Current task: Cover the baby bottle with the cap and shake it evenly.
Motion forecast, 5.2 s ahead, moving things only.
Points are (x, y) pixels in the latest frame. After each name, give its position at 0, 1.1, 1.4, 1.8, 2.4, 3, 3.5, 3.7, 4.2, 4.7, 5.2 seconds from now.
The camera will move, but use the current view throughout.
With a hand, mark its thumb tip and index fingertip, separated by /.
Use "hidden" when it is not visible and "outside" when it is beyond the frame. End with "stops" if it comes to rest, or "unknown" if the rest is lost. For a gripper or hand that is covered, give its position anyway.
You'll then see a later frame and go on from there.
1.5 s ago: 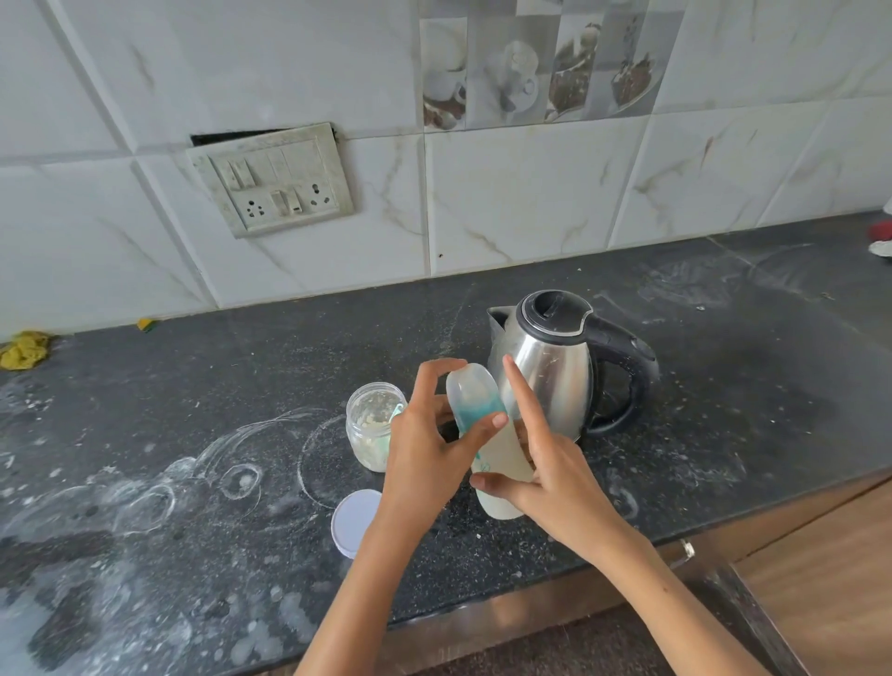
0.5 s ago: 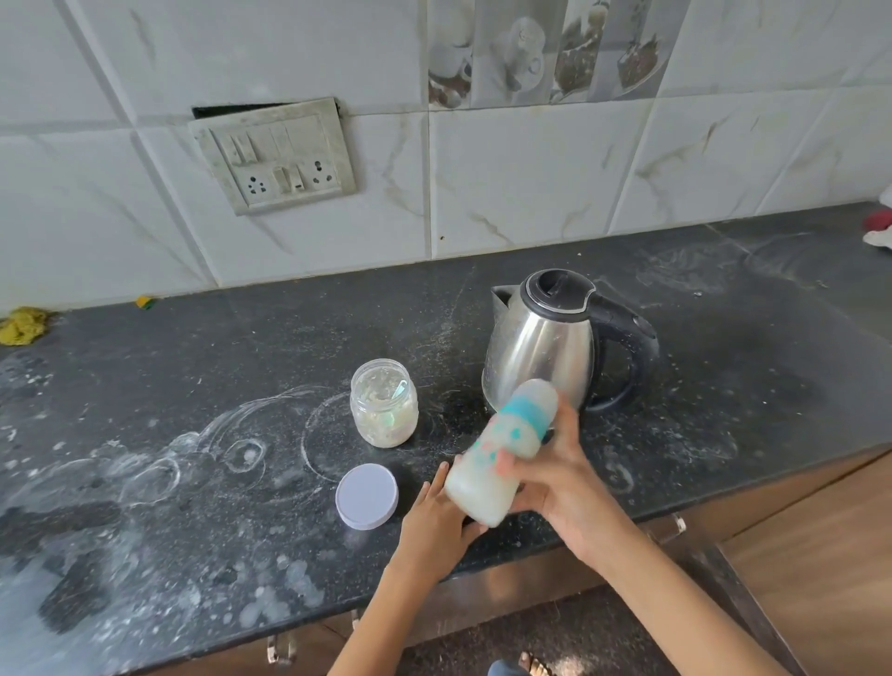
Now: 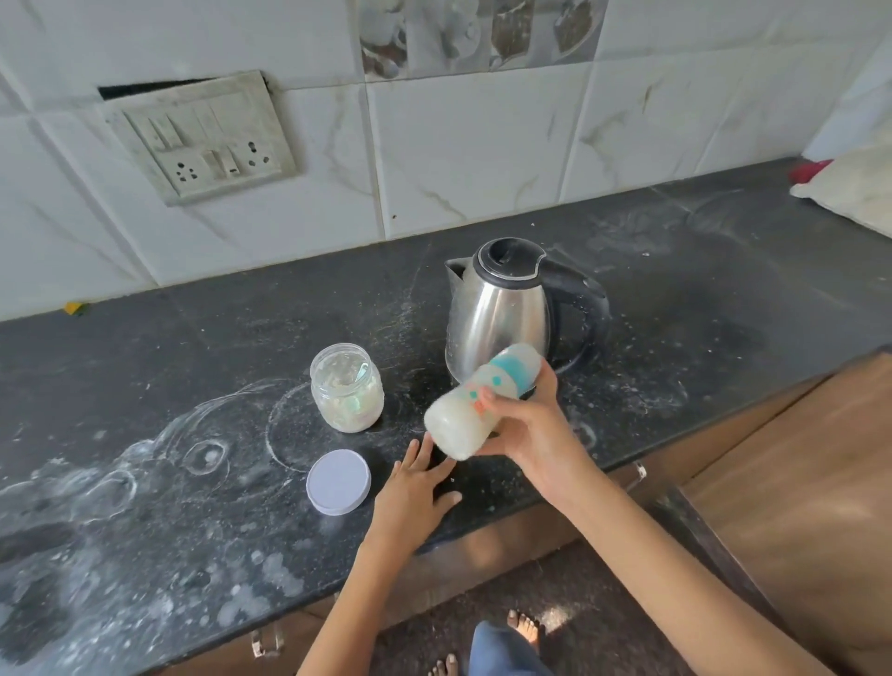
baby bottle with blue collar and clear cap: (482, 401) (481, 406) (487, 398) (459, 415) (456, 405) (454, 422) (451, 423) (488, 388) (466, 417) (456, 437) (509, 387)
left hand: (456, 490)/(447, 443) (468, 483)/(455, 438) (455, 483)/(451, 439) (457, 489)/(459, 448) (455, 490)/(443, 445) (459, 493)/(445, 442) (455, 498)/(453, 461) (458, 487)/(456, 440) (457, 495)/(444, 450) (470, 510)/(444, 462) (457, 486)/(453, 441)
right hand: (472, 407)/(502, 355) (471, 396)/(505, 366) (479, 386)/(496, 365) (471, 390)/(446, 405) (444, 426)/(488, 336) (449, 428)/(478, 361) (451, 412)/(477, 361) (480, 378)/(506, 351) (465, 413)/(486, 357) (456, 426)/(480, 375) (501, 379)/(535, 349)

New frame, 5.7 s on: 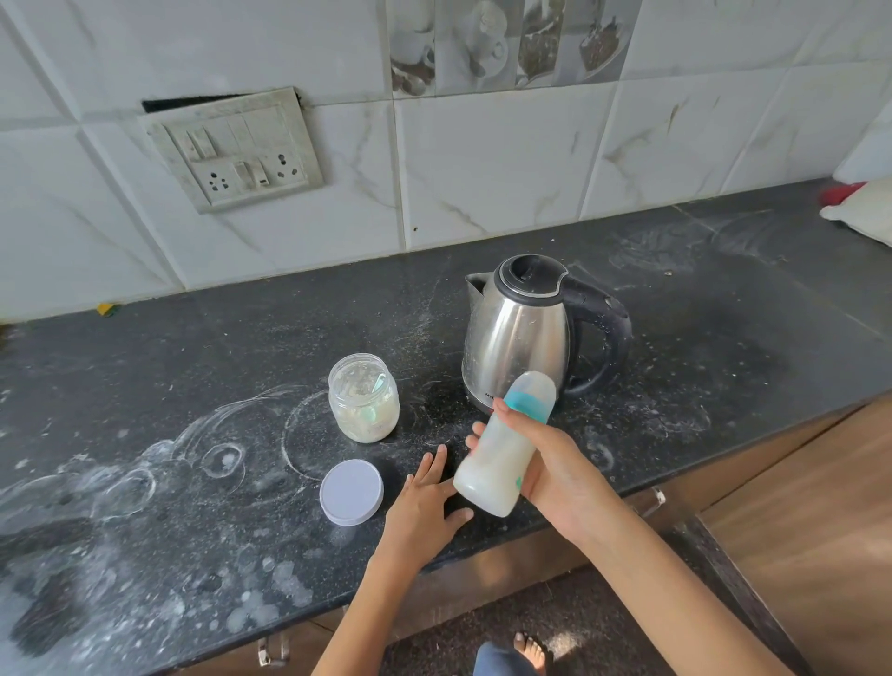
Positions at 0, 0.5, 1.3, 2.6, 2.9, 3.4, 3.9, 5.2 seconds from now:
baby bottle with blue collar and clear cap: (506, 443) (470, 464) (518, 420) (496, 431) (509, 425) (496, 431) (511, 432) (519, 405)
right hand: (490, 414)/(480, 410) (467, 459)/(490, 397) (513, 402)/(536, 389) (496, 412)/(521, 387) (508, 404)/(531, 386) (495, 415)/(523, 379) (503, 401)/(496, 397) (514, 395)/(536, 374)

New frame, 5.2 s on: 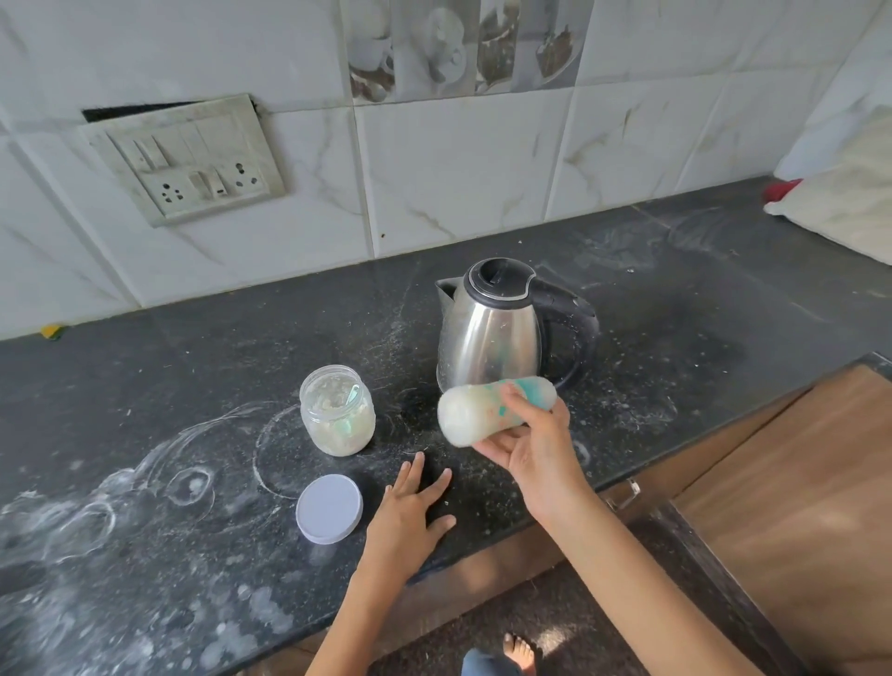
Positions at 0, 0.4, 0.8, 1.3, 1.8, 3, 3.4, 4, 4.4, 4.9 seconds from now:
baby bottle with blue collar and clear cap: (495, 408) (481, 398) (470, 404) (449, 437) (446, 452) (513, 400) (484, 477) (478, 430) (438, 481) (468, 437)
left hand: (452, 505)/(444, 460) (453, 508)/(450, 459) (452, 510)/(449, 460) (451, 509)/(441, 465) (447, 523)/(444, 481) (451, 506)/(447, 460) (441, 497)/(436, 458) (449, 512)/(441, 466) (454, 515)/(445, 479) (449, 505)/(441, 463)
right hand: (489, 399)/(510, 376) (503, 379)/(464, 407) (486, 381)/(460, 399) (449, 426)/(479, 390) (450, 442)/(471, 386) (515, 390)/(542, 356) (464, 459)/(445, 456) (460, 441)/(498, 364) (430, 474)/(460, 398) (464, 417)/(494, 381)

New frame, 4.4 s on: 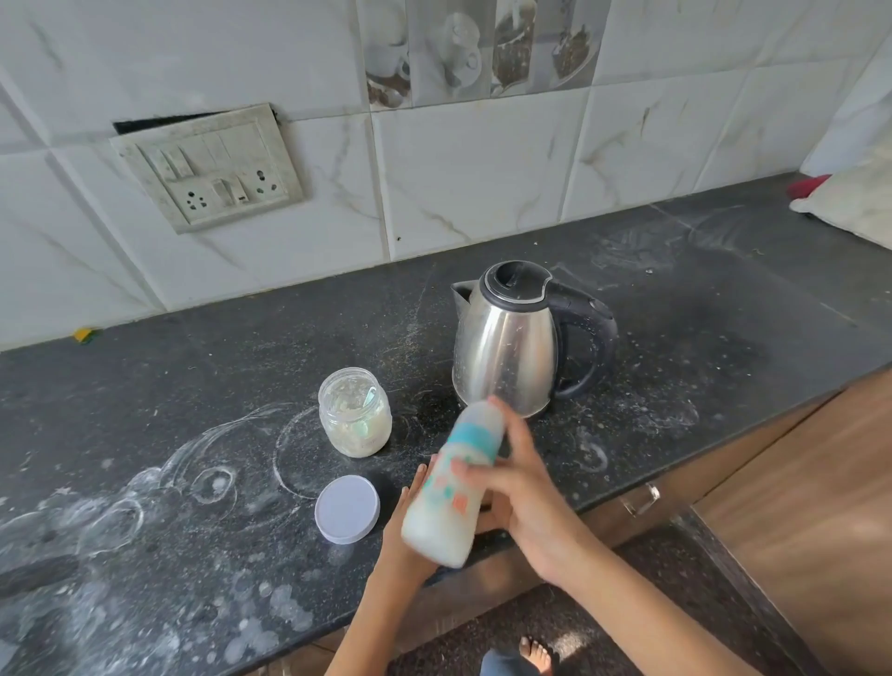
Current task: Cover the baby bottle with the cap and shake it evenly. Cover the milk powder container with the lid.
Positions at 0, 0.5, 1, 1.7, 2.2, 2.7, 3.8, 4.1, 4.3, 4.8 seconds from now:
baby bottle with blue collar and clear cap: (454, 484) (484, 439) (497, 429) (497, 448) stops
round lavender lid: (347, 509) (347, 509) (347, 509) (347, 509) (350, 503) (303, 423) (348, 399) (343, 401) stops
clear milk powder jar: (355, 413) (355, 413) (355, 413) (355, 413) (355, 413) (353, 414) (354, 424) (348, 425) (350, 430) (352, 434)
left hand: (470, 518)/(461, 481) (465, 507)/(457, 465) (467, 515)/(464, 466) (440, 489)/(433, 453) (382, 522)/(348, 480) (342, 435)/(306, 399) (373, 423)/(334, 371) (356, 446)/(331, 358) (363, 462)/(316, 392) (378, 440)/(337, 402)
right hand: (447, 476)/(476, 401) (481, 420)/(510, 384) (470, 454)/(516, 368) (495, 484)/(519, 432) (373, 456)/(397, 391) (334, 445)/(352, 384) (341, 458)/(354, 393) (335, 457)/(362, 391) (356, 438)/(380, 359) (347, 439)/(316, 390)

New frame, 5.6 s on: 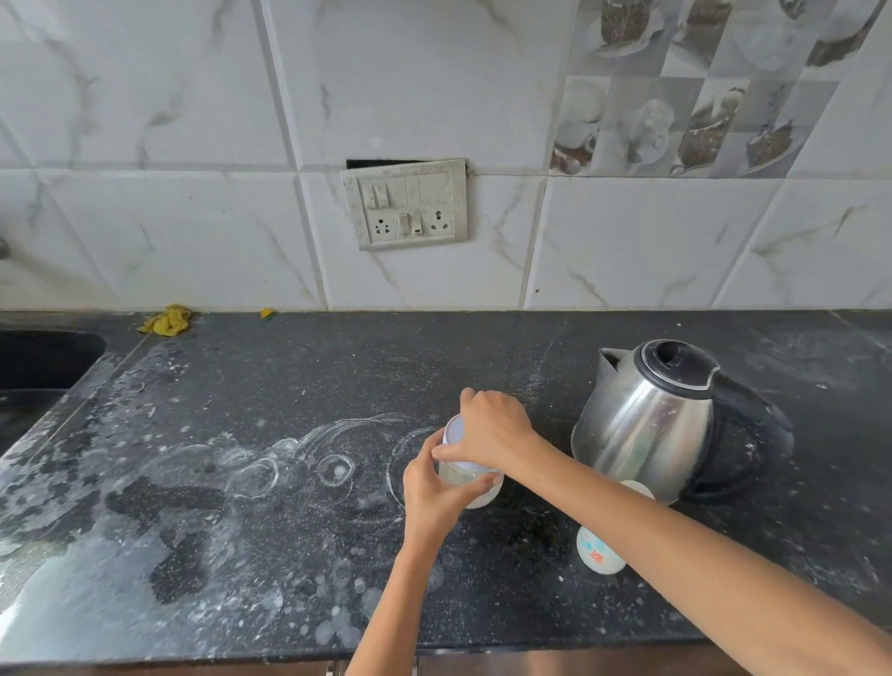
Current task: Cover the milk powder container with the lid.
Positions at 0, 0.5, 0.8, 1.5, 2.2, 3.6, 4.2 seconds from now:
baby bottle with blue collar and clear cap: (608, 538) (608, 538) (608, 538) (608, 538) (608, 538) (562, 486) (543, 450)
left hand: (493, 481)/(461, 437) (497, 476)/(456, 431) (497, 477)/(456, 436) (496, 478)/(454, 431) (496, 478)/(460, 439) (469, 470)/(458, 436) (462, 461)/(464, 431)
right hand: (435, 447)/(470, 409) (481, 475)/(444, 430) (424, 430)/(481, 423) (460, 458)/(476, 419) (436, 434)/(476, 422) (542, 507)/(576, 482) (528, 469)/(555, 454)

